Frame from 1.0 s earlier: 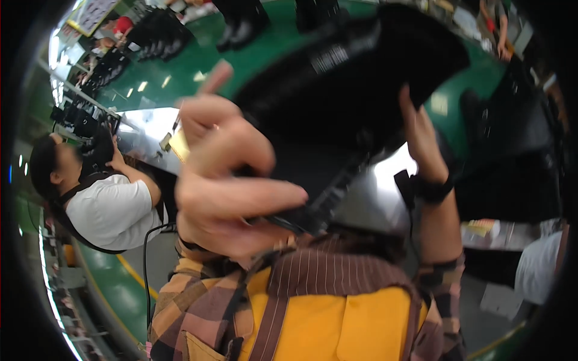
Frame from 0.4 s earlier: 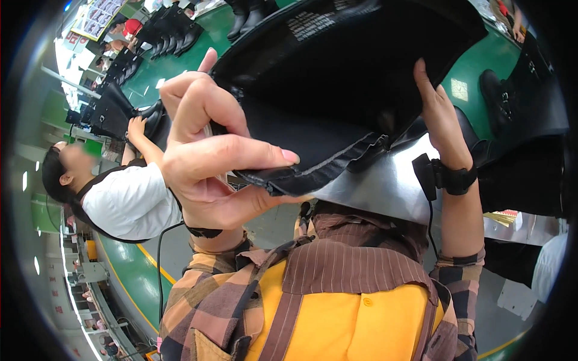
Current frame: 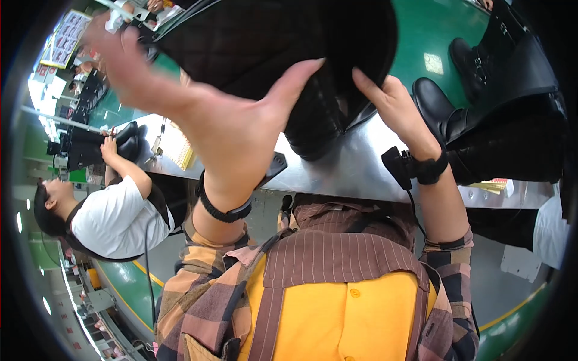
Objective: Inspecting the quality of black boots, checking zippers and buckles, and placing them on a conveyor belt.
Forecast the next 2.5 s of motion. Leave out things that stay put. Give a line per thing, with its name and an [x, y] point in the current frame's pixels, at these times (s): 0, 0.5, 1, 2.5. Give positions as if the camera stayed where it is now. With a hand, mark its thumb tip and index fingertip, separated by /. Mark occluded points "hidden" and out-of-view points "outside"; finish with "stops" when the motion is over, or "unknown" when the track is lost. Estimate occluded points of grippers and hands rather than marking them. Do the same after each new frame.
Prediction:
tall black quilted boot: [298, 63] [277, 69] [288, 68] [250, 69]
tall black boot: [497, 135] [497, 135] [497, 135] [479, 94]
left hand: [293, 59]/[121, 22] [326, 137]/[315, 117] [329, 153]/[324, 135] [429, 138]/[409, 97]
right hand: [355, 72]/[348, 70] [340, 135]/[346, 147] [379, 94]/[375, 133] [426, 151]/[439, 137]

